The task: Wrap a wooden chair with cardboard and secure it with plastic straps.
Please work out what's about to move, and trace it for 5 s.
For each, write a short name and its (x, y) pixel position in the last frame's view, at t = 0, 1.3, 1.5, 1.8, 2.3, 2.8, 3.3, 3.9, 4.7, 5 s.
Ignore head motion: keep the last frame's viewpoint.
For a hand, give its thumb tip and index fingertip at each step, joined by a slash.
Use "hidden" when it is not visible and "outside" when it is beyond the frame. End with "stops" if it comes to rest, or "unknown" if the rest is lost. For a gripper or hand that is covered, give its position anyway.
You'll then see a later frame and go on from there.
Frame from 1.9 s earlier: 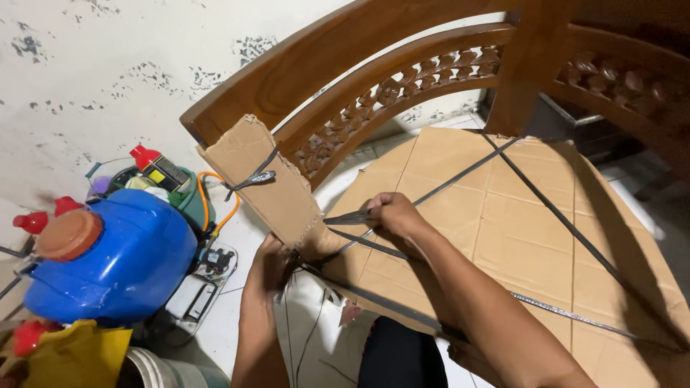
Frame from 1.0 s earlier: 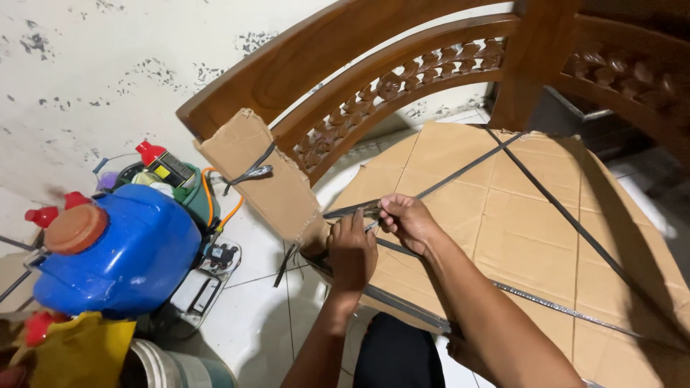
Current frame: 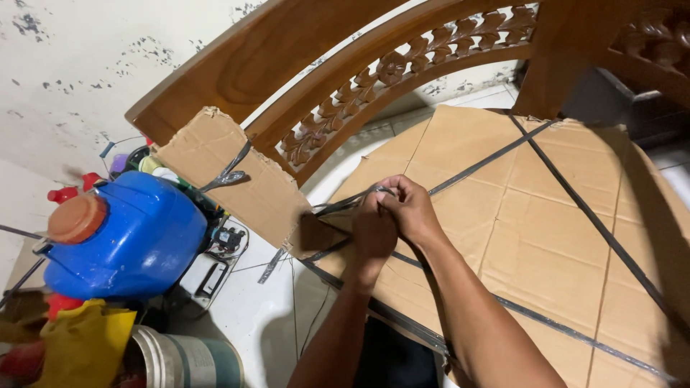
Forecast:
black plastic strap: (358, 197) (361, 203) (361, 203) (357, 204) (356, 196) (357, 192) (362, 195) (343, 209) (429, 185) (417, 197)
left hand: (390, 198)/(387, 202) (340, 273)/(339, 288) (336, 280)/(342, 288) (329, 276)/(336, 282) (318, 269)/(325, 270) (311, 266)/(320, 266) stops
right hand: (379, 194)/(378, 186) (391, 190)/(389, 193) (392, 192)/(389, 190) (388, 197)/(384, 191) (379, 184)/(378, 185) (381, 185)/(384, 172) (396, 189)/(391, 171) (353, 213)/(362, 216) (525, 149)/(534, 149) (388, 202)/(382, 170)

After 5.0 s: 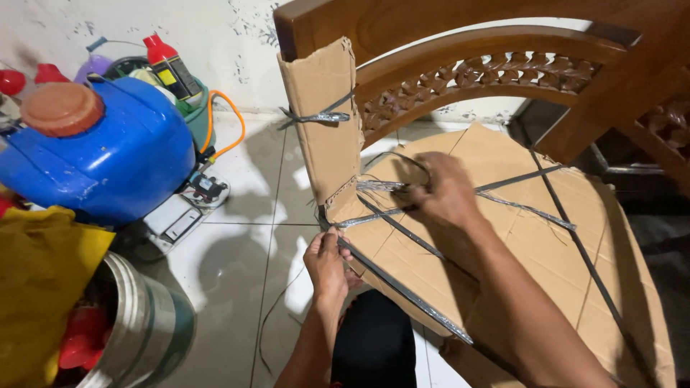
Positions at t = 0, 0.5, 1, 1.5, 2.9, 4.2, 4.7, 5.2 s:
black plastic strap: (447, 192) (417, 189) (435, 174) (456, 197) (457, 192) (437, 188) (463, 211) (462, 235)
left hand: (333, 229)/(341, 233) (334, 228)/(341, 232) (334, 229)/(341, 233) (333, 230)/(339, 231) (331, 228)/(339, 232) (332, 228)/(340, 234) (346, 236)/(349, 242) (358, 241)/(357, 246)
right hand: (418, 189)/(422, 159) (389, 172)/(386, 177) (470, 169)/(472, 181) (547, 203)/(560, 216) (490, 184)/(503, 162) (443, 193)/(441, 200) (499, 215)/(496, 223) (506, 249)/(498, 257)

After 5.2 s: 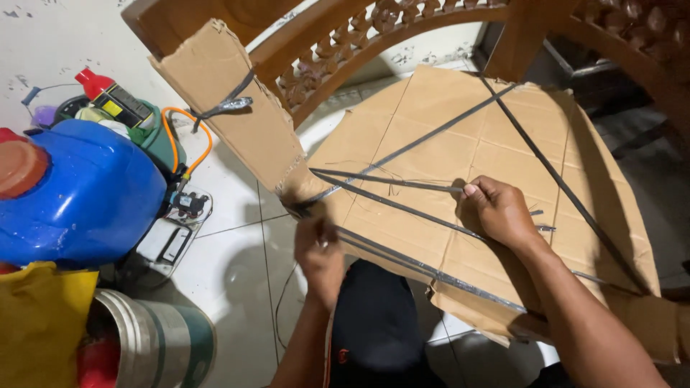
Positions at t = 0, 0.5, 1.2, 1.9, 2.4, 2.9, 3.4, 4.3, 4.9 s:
black plastic strap: (426, 186) (442, 191) (453, 188) (433, 188) (463, 190) (462, 184) (450, 189) (455, 188) (475, 189)
left hand: (327, 220)/(327, 225) (366, 195)/(362, 170) (408, 218)/(412, 184) (378, 192)/(372, 168) (479, 198)/(475, 200) (576, 176)/(563, 177) (581, 198)/(597, 172) (470, 191)/(470, 193) (491, 191)/(490, 194)
right hand: (470, 188)/(466, 198) (482, 193)/(477, 198) (494, 189)/(483, 197) (492, 188)/(483, 191) (530, 187)/(523, 191) (545, 183)/(530, 181) (521, 178)/(503, 191) (593, 187)/(618, 173) (511, 189)/(510, 194)

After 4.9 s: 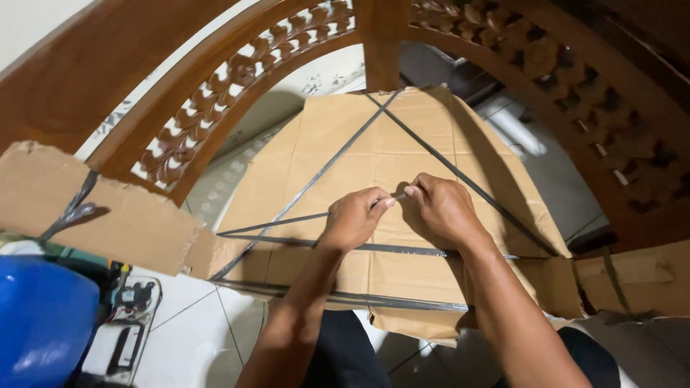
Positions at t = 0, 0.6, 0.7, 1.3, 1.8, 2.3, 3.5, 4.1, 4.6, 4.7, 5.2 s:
black plastic strap: (377, 202) (395, 186) (392, 183) (390, 168) (376, 178) (377, 182) (386, 187) (383, 178) stops
left hand: (389, 200)/(392, 202) (406, 177)/(407, 180) (404, 173)/(406, 177) (394, 165)/(394, 164) (386, 177)/(387, 175) (387, 181)/(386, 184) (392, 186)/(394, 193) (389, 185)/(391, 186) (388, 180)/(395, 185) stops
right hand: (408, 191)/(412, 195) (437, 161)/(431, 182) (428, 163)/(424, 182) (428, 161)/(422, 159) (397, 180)/(385, 159) (395, 198)/(387, 175) (402, 184)/(401, 182) (395, 179)/(394, 175) (396, 183)/(397, 180) stops

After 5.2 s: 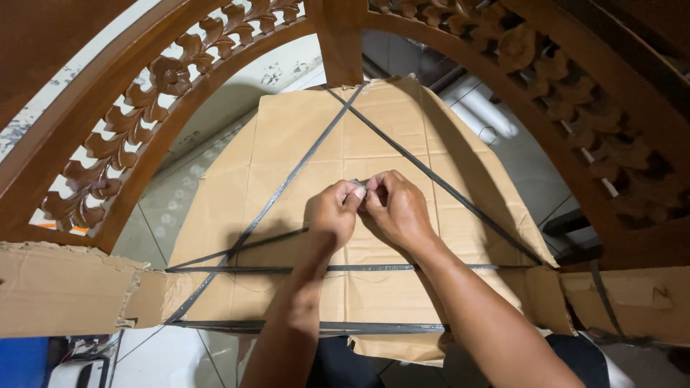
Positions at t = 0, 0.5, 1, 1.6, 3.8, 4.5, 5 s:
black plastic strap: (356, 190) (355, 192) (371, 192) (336, 215) (305, 283) (313, 292) (295, 265)
left hand: (361, 191)/(363, 194) (356, 190)/(362, 196) (370, 189)/(375, 193) (373, 195)/(374, 190) (216, 267)/(224, 260) (242, 276)/(242, 265) (232, 255)/(234, 249)
right hand: (368, 195)/(371, 189) (365, 197)/(369, 193) (403, 167)/(399, 176) (377, 187)/(381, 190) (404, 302)/(401, 304) (401, 311)/(397, 311) (381, 288)/(379, 273)

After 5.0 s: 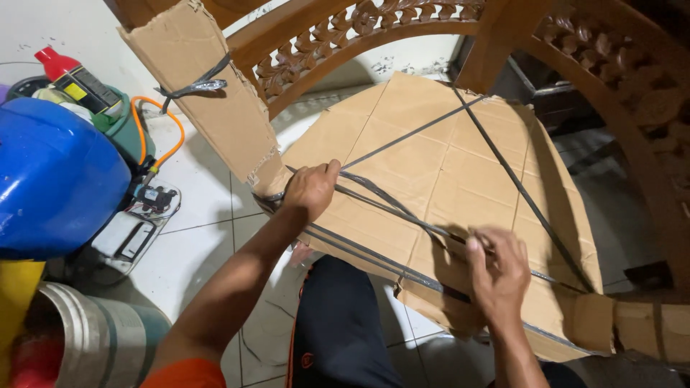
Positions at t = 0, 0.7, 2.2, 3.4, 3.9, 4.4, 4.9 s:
black plastic strap: (388, 203) (353, 187) (374, 174) (401, 186) (401, 197) (404, 199) (402, 217)
left hand: (327, 178)/(332, 174) (336, 175)/(339, 166) (339, 178)/(341, 170) (344, 182)/(343, 175) (344, 182)/(343, 177) (349, 182)/(346, 178) (347, 192)/(340, 189)
right hand: (469, 241)/(470, 231) (341, 168)/(342, 165) (407, 187)/(413, 181) (472, 205)/(471, 178) (473, 215)/(461, 216) (468, 217)/(466, 223) (470, 252)/(463, 259)

